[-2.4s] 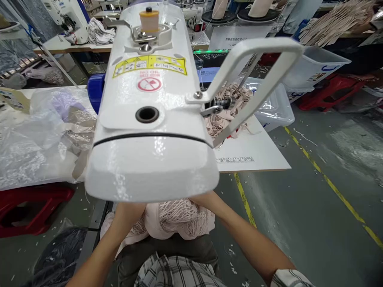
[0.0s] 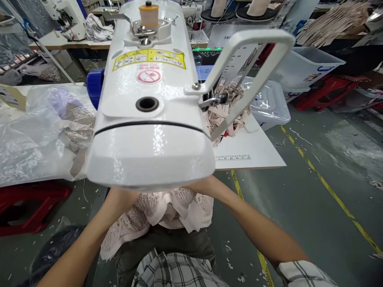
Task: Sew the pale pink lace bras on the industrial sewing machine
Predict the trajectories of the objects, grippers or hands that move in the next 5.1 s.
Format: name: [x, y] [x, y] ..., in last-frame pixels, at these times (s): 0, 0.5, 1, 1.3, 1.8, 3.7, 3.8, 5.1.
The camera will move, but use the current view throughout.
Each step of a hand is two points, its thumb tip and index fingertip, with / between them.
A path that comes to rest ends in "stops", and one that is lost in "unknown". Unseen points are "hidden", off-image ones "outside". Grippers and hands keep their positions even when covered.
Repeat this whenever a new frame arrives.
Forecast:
pale pink lace bra: [171, 207] [169, 207] [168, 205] [174, 201] [182, 264] [167, 206] [165, 206] [184, 202]
left hand: [149, 178]/[136, 187] [145, 174]/[133, 184] [147, 176]/[141, 181] [139, 179]/[137, 181] [185, 245]/[179, 231] [129, 217]/[133, 201] [122, 217]/[127, 200] unknown
right hand: [170, 186]/[171, 181] [169, 182]/[172, 177] [181, 190]/[168, 193] [188, 190]/[178, 187] [175, 242]/[173, 250] [193, 194]/[196, 205] [207, 193]/[211, 205] unknown

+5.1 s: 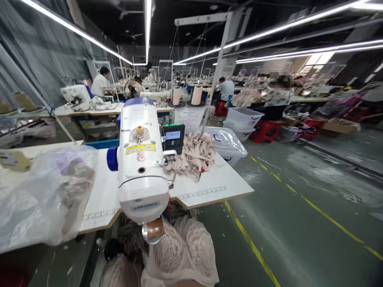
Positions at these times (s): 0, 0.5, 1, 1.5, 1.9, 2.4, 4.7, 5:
pale pink lace bra: hidden outside [165, 256] [164, 258] [169, 259] [178, 259] [164, 247] [170, 241]

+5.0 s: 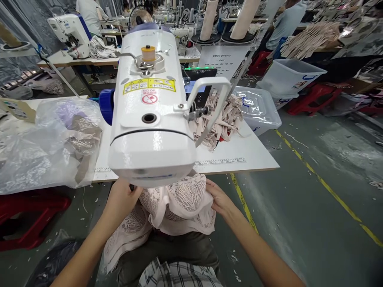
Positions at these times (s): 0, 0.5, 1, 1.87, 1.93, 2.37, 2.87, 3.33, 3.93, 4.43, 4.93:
pale pink lace bra: [177, 201] hidden hidden [188, 209] [189, 213] [186, 232] [168, 227] [195, 209] [195, 209] [195, 209] hidden
pale pink lace bra: [129, 231] [129, 231] [129, 231] [129, 231] [129, 231] [129, 231] [129, 231] [105, 243] hidden hidden [166, 190]
left hand: [142, 182]/[139, 186] [179, 236]/[174, 225] [147, 183]/[146, 191] [154, 234]/[150, 217] [151, 235]/[149, 220] [113, 238]/[119, 216] [162, 229]/[164, 212] [106, 243]/[105, 255] [155, 234]/[156, 240] [171, 216]/[162, 227] [152, 188]/[147, 194]
right hand: [201, 184]/[197, 181] [170, 232]/[171, 242] [165, 185]/[177, 193] [184, 193]/[195, 202] [185, 194]/[196, 203] [196, 196]/[208, 207] [200, 197]/[199, 185] [162, 222]/[166, 197] outside [175, 213]/[186, 220] [167, 183]/[176, 190]

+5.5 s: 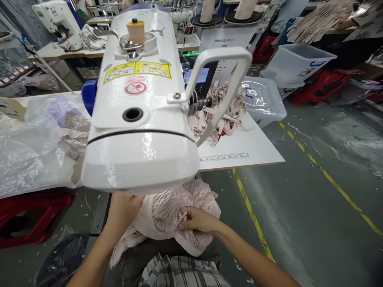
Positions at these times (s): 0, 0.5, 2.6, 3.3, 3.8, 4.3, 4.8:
pale pink lace bra: [171, 215] [180, 219] [171, 209] [181, 199] [172, 240] [167, 216] [169, 212]
left hand: [143, 189]/[135, 202] [141, 189]/[137, 195] [140, 180]/[131, 193] [134, 190]/[134, 183] [162, 206]/[154, 219] [150, 187]/[148, 188] [141, 202]/[135, 189]
right hand: [180, 230]/[180, 225] [202, 213]/[195, 220] [183, 176]/[175, 169] [208, 180]/[205, 179] [170, 206]/[177, 215] [164, 184]/[184, 187] [176, 188]/[189, 196]

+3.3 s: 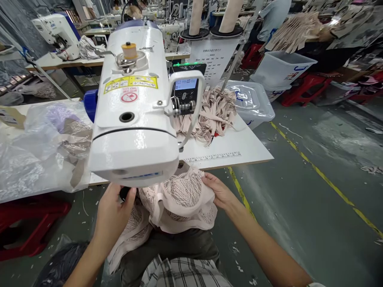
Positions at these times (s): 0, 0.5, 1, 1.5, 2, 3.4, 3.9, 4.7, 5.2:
pale pink lace bra: [177, 195] [168, 232] [164, 211] [166, 209] [174, 210] [182, 200] [182, 200] hidden hidden
pale pink lace bra: [133, 231] [133, 231] [133, 231] [133, 231] [133, 231] hidden hidden [167, 217] [167, 210]
left hand: [132, 190]/[132, 183] [159, 203]/[152, 216] [148, 186]/[145, 187] [140, 201]/[133, 190] [151, 226]/[147, 212] unknown
right hand: [202, 178]/[200, 177] [166, 202]/[173, 211] [161, 183]/[180, 184] [172, 186]/[185, 193] [184, 193]/[195, 201] unknown

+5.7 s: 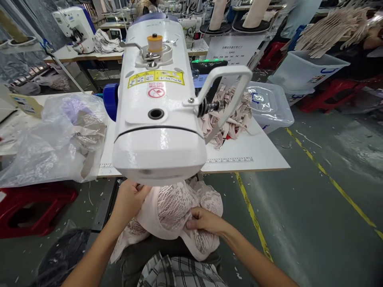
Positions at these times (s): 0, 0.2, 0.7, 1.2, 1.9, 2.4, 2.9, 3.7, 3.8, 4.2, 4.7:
pale pink lace bra: [175, 214] [179, 213] [192, 221] [174, 211] [176, 206] [172, 205] [177, 204] [182, 251] [176, 234] [170, 210] [171, 208]
left hand: [148, 185]/[131, 195] [150, 185]/[135, 195] [181, 236]/[184, 215] [162, 193]/[149, 205] [152, 179]/[146, 187] [144, 179]/[151, 189] [154, 179]/[151, 186] [181, 241]/[179, 221] [169, 214]/[165, 223] [156, 182]/[154, 189] [150, 181]/[143, 192]
right hand: [185, 224]/[185, 229] [195, 214]/[191, 219] [210, 240]/[208, 251] [178, 194]/[190, 202] [173, 181]/[180, 183] [178, 179]/[176, 169] [191, 193]/[184, 187] [174, 237]/[168, 246] [174, 213]/[169, 215] [169, 186]/[180, 194] [170, 181]/[179, 189]

